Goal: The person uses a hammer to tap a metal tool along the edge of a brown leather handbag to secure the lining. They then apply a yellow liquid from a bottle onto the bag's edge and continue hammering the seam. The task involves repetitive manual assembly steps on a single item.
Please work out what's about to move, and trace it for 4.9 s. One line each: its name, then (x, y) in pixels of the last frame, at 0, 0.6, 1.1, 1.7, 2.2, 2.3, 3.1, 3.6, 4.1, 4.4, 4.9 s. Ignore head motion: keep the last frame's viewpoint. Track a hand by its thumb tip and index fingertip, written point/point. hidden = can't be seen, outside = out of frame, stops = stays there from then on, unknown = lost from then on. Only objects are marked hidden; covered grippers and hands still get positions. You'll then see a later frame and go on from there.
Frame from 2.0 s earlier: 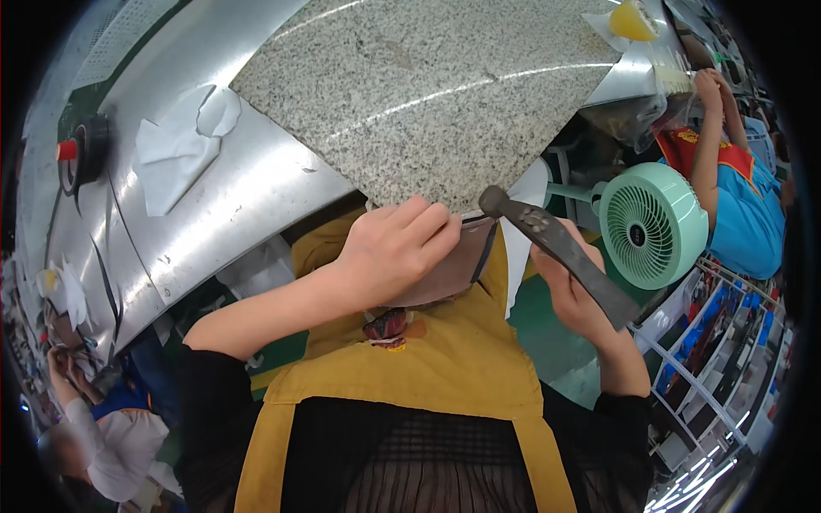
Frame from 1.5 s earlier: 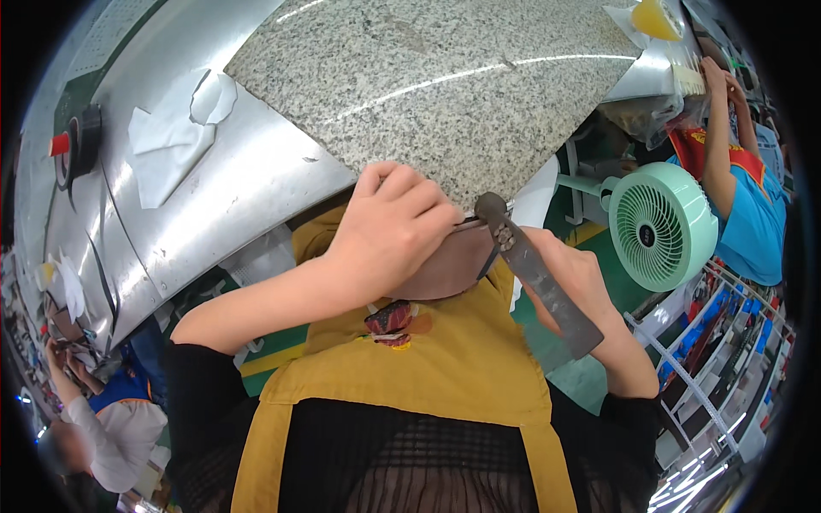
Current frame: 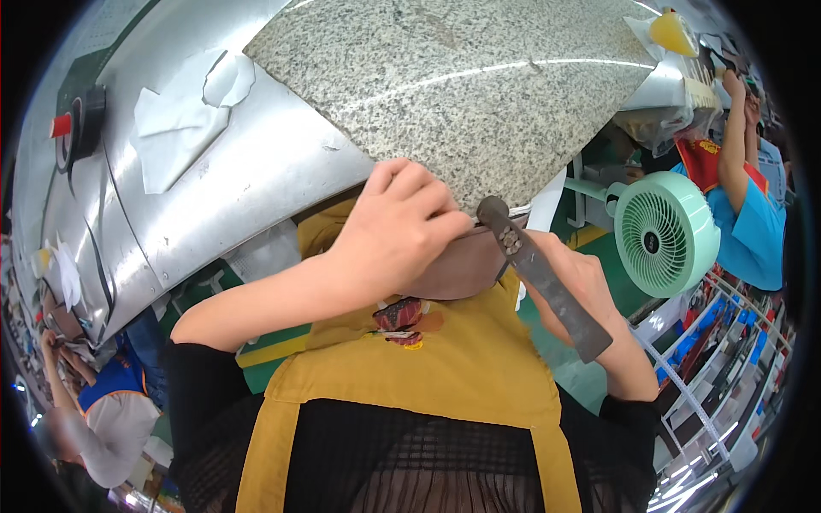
metal hammer with wooden handle: (529, 260) (545, 249) (570, 241) (545, 261) (522, 268) (525, 264) (531, 265) (557, 259) (551, 258) (545, 257) (567, 254)
brown leather piece with black trim: (458, 265) (466, 263) (459, 268) (460, 277) (458, 278) (449, 274) (421, 284) (422, 294) (436, 277) (429, 277) (432, 271)
left hand: (439, 233)/(459, 219) (436, 244)/(456, 224) (457, 228)/(472, 223) (450, 248)/(471, 232) (452, 242)/(469, 231) (440, 243)/(460, 231) (424, 257)/(416, 249) (469, 238)/(465, 230) (443, 236)/(472, 227) (439, 237)/(468, 225) (440, 235)/(453, 230)
right hand: (525, 271)/(517, 232) (529, 277)/(523, 233) (548, 265)/(544, 232) (538, 280)/(532, 243) (521, 283)/(518, 244) (521, 280)/(516, 243) (525, 271)/(521, 244) (540, 277)/(537, 249) (537, 276)/(535, 245) (536, 276)/(530, 246) (536, 274)/(530, 238)

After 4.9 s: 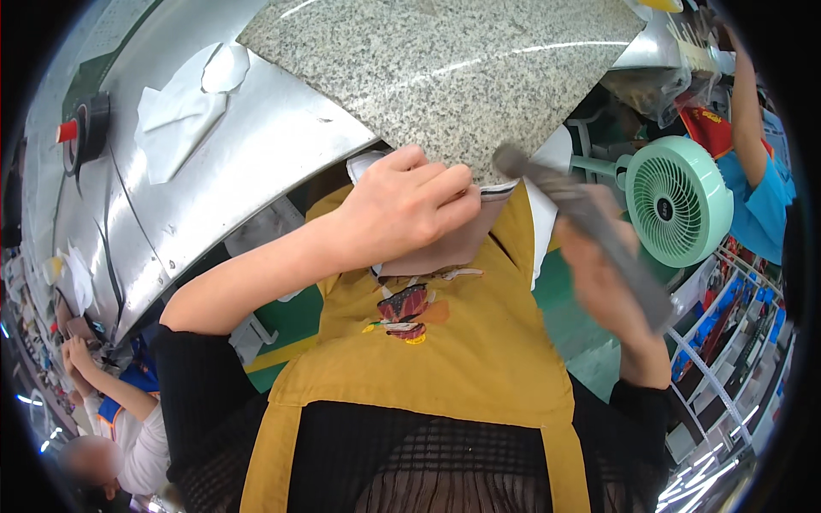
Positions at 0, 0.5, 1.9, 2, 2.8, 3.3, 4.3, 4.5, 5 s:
metal hammer with wooden handle: (573, 212) (532, 222) (560, 214) (567, 217) (555, 210) (560, 221) (513, 231) stops
brown leather piece with black trim: (436, 244) (437, 245) (451, 235) (451, 236) (450, 234) (451, 237) (446, 237) stops
left hand: (442, 207)/(454, 199) (446, 199)/(460, 190) (442, 203)/(463, 192) (439, 204)/(462, 192) (433, 204)/(460, 193) (434, 211)/(455, 195) (429, 204)/(454, 190) (415, 210)/(430, 196) (426, 212)/(420, 207)
right hand: (544, 236)/(533, 198) (530, 245)/(520, 209) (546, 244)/(543, 200) (548, 244)/(546, 199) (535, 236)/(536, 190) (525, 255)/(525, 198) (504, 254)/(511, 208) (506, 253)/(511, 210) (511, 247)/(509, 209)

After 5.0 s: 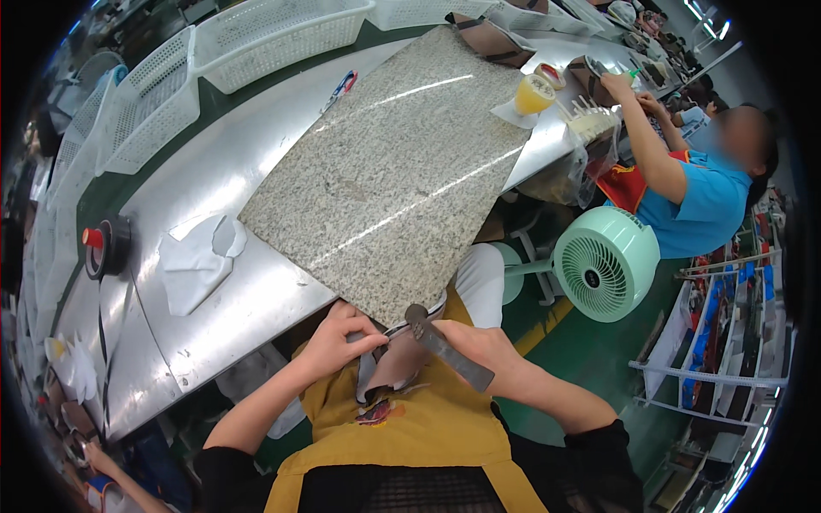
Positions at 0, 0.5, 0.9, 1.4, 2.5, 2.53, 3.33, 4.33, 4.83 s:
metal hammer with wooden handle: (439, 344) (441, 342) (450, 322) (457, 312) (472, 315) (456, 325) (456, 324) (450, 326) (458, 318)
brown leather piece with black trim: (391, 359) (387, 367) (377, 387) (394, 365) (391, 361) (390, 362) stops
left hand: (380, 342)/(376, 340) (380, 341)/(382, 349) (394, 367)/(394, 359) (407, 332)/(402, 328) (397, 336)/(411, 316) (397, 336)/(410, 316) (395, 339)/(405, 321) (392, 338)/(402, 319) (390, 347)/(395, 332)
right hand: (442, 355)/(433, 328) (445, 355)/(434, 327) (431, 353)/(432, 327) (448, 326)/(452, 298) (463, 340)/(444, 308) (462, 342)/(444, 309) (453, 340)/(440, 310) (449, 339)/(436, 319) (454, 343)/(436, 312)

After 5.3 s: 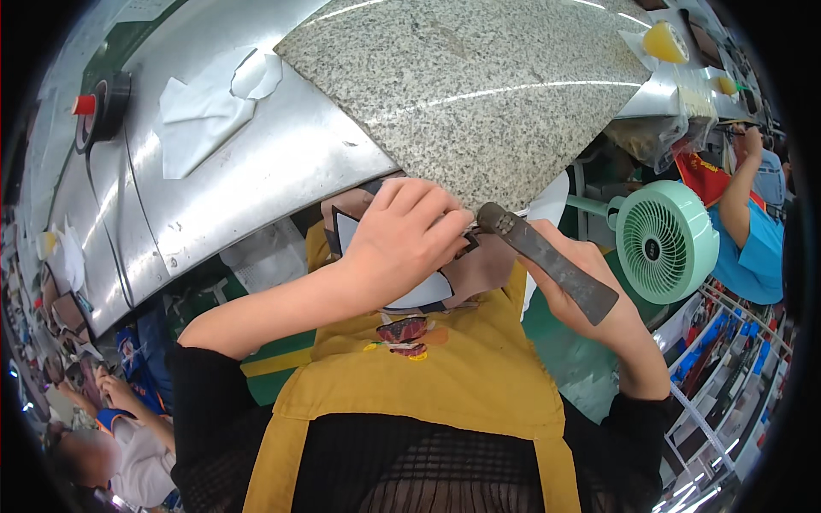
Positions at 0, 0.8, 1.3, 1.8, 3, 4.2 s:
metal hammer with wooden handle: (535, 248) (551, 232) (521, 253) (530, 240) (518, 79) (587, 3)
brown leather piece with black trim: (439, 269) (437, 263) (435, 262) (435, 257) (382, 254) (451, 57)
left hand: (450, 241)/(467, 219) (438, 246)/(458, 235) (441, 247)/(455, 237) (446, 242)/(458, 230) (330, 285)/(357, 259) (337, 127)/(321, 91)
right hand: (527, 260)/(520, 238) (535, 260)/(524, 229) (518, 276)/(505, 226) (516, 270)/(506, 229) (528, 110)/(539, 94) (535, 117)/(537, 110)

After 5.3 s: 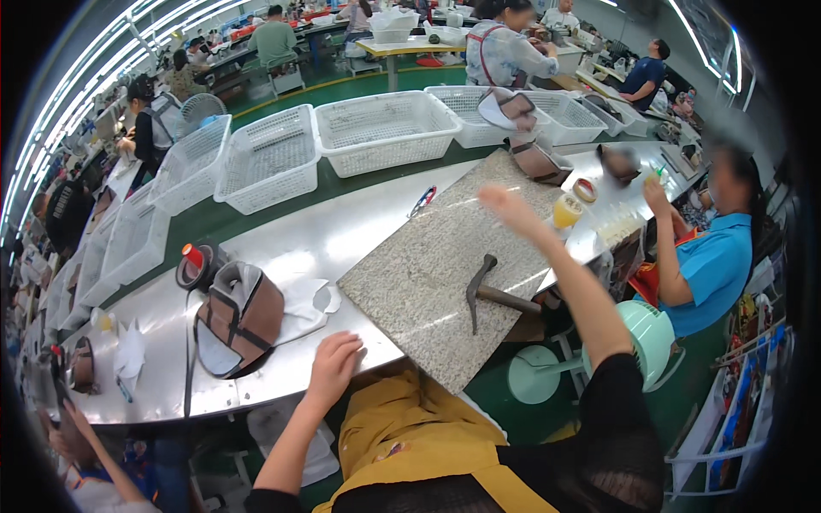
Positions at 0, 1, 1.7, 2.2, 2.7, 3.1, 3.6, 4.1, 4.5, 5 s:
brown leather piece with black trim: (239, 318) (270, 273) (408, 305) (408, 305) (420, 296) (420, 300) (435, 307) stops
bottle of yellow glue: (567, 210) (567, 210) (566, 211) (613, 220) (623, 240) (529, 241) (475, 259) (447, 239) (467, 255) (451, 232)
left hand: (353, 353)/(357, 343) (263, 309)/(265, 288) (518, 247)/(532, 246) (546, 247)/(547, 244) (469, 291)/(465, 265) (411, 329)/(437, 308) (445, 303)/(426, 278) stops
right hand: (489, 200)/(485, 191) (581, 223)/(584, 208) (555, 216)/(568, 190) (620, 207)/(618, 210) (640, 235)/(625, 225) (534, 239)/(540, 208) (466, 270)/(469, 232) (436, 250)/(439, 214) (460, 268)/(453, 235) (444, 247)/(443, 210)

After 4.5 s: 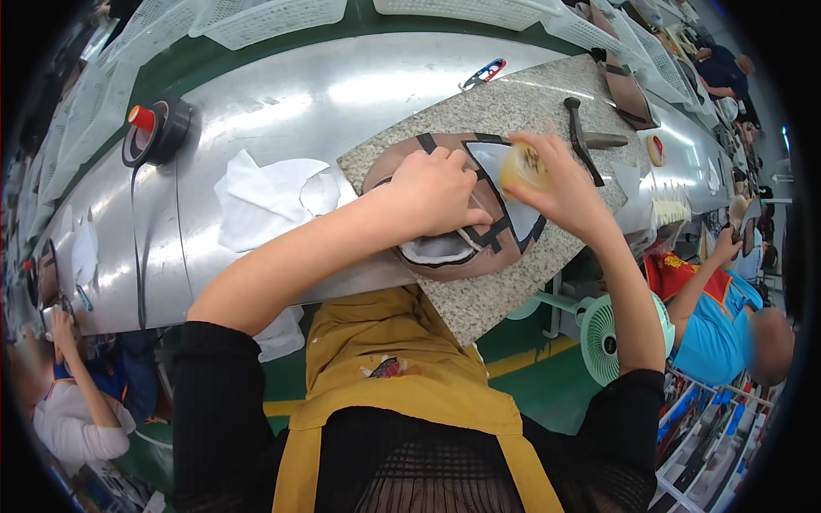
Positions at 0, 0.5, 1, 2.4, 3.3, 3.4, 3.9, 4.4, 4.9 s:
bottle of yellow glue: (526, 172) (517, 134) (555, 215) (560, 213) (507, 135) (497, 132) (559, 172) (519, 148) (647, 202)
right hand: (514, 187)/(518, 138) (503, 151)/(518, 100) (548, 221)/(557, 173) (541, 224)/(561, 176) (490, 143)/(513, 97) (479, 143)/(502, 95) (542, 183)/(559, 138) (502, 162)/(516, 113) (645, 200)/(662, 177)

